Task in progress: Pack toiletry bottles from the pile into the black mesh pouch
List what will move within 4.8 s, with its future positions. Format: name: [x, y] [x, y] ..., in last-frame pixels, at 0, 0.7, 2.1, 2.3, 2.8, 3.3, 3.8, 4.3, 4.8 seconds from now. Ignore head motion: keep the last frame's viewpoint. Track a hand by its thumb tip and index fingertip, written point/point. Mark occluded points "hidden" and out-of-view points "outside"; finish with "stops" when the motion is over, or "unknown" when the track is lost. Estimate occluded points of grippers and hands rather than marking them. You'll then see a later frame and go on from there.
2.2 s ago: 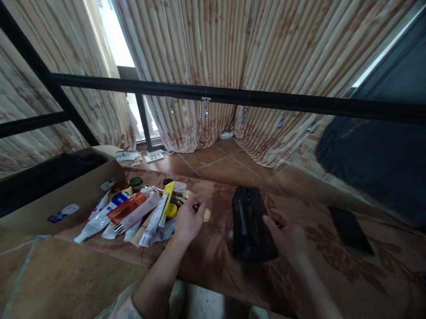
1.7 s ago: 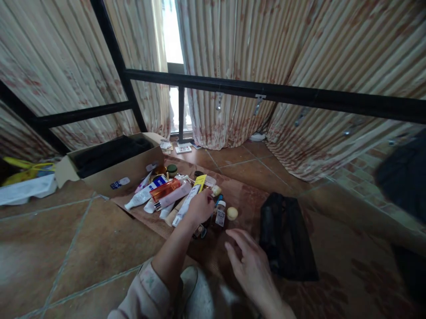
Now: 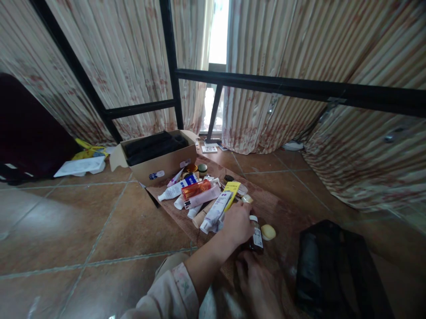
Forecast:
red pump bottle with white top: [196, 190] [187, 197] [269, 220] [274, 225] [276, 227] [280, 230] [277, 233] [279, 238] [281, 241]
left hand: [248, 220]/[251, 213] [211, 188]/[209, 176] [271, 212]/[285, 226] [275, 213]/[290, 231] [284, 224]/[283, 223] [290, 229]/[286, 226] [291, 222]/[288, 227] [295, 226]/[293, 233] [305, 240]/[302, 238]
right hand: [244, 261]/[238, 263] [242, 262]/[235, 262] [284, 247]/[276, 239] [283, 248]/[275, 238] [280, 252]/[274, 240] [283, 252]/[275, 243] [280, 251]/[274, 243] [276, 253]/[272, 241] [275, 254]/[274, 241]

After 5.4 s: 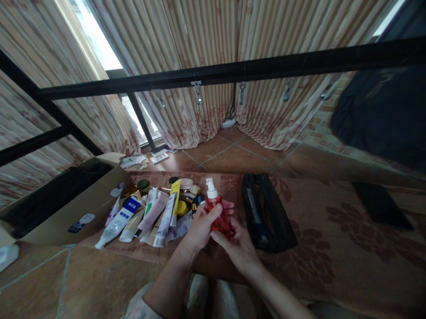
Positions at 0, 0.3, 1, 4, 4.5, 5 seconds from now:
red pump bottle with white top: [218, 215] [219, 214] [221, 215] [235, 216] [229, 224] [228, 226]
left hand: [223, 204]/[229, 204] [209, 194]/[227, 200] [213, 197]/[227, 200] [227, 188]/[240, 193] [218, 189]/[229, 190] [211, 188]/[228, 192]

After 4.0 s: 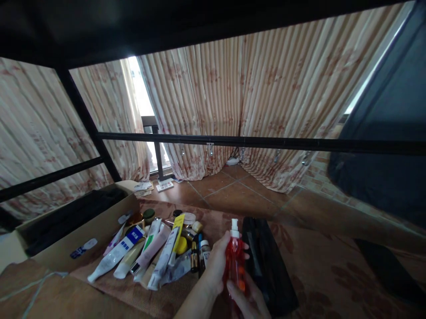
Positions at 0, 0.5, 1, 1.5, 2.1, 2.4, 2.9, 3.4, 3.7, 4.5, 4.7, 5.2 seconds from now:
red pump bottle with white top: [236, 261] [229, 270] stops
left hand: [229, 229]/[241, 236] [221, 230]/[231, 231] [215, 227]/[230, 233] [209, 222]/[229, 228] [211, 223]/[229, 231] [214, 224]/[230, 232] [219, 229]/[229, 233] [221, 232]/[229, 233] stops

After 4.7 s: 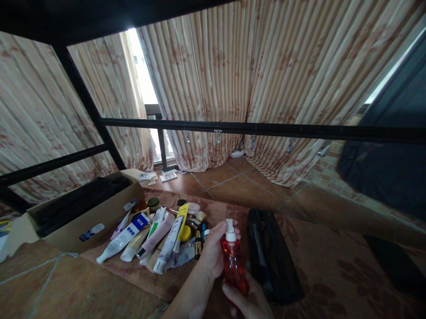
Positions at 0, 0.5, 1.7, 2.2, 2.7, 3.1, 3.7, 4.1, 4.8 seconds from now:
red pump bottle with white top: [234, 261] [234, 261] [223, 249] [228, 247] [229, 250] stops
left hand: [227, 222]/[235, 224] [229, 222]/[237, 224] [216, 219]/[226, 217] [219, 221]/[230, 217] [221, 222]/[231, 219] [222, 223]/[231, 219] [223, 223]/[231, 220] stops
right hand: [224, 280]/[228, 269] [224, 279]/[228, 270] [236, 269]/[223, 268] unknown

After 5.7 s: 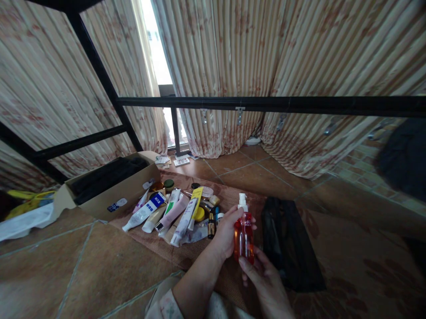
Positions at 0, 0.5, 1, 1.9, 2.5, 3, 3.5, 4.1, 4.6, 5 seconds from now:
left hand: [244, 208]/[247, 212] [246, 209]/[249, 209] [247, 210]/[249, 208] [260, 226]/[256, 227] [258, 223]/[257, 225] [254, 221]/[248, 220] [252, 222]/[248, 221] [251, 220]/[247, 221] [248, 216]/[246, 217] [236, 210]/[247, 218]

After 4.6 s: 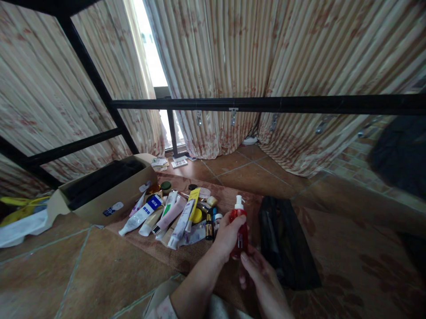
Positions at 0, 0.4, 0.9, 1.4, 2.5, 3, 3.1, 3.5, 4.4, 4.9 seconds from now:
left hand: [245, 217]/[243, 217] [232, 210]/[244, 218] [234, 215]/[245, 225] stops
right hand: [242, 252]/[238, 247] [241, 252]/[237, 253] [241, 251]/[239, 264] [247, 247]/[241, 262] [246, 247]/[239, 263] [245, 250]/[234, 256] [244, 250]/[234, 256] [246, 251]/[237, 263] stops

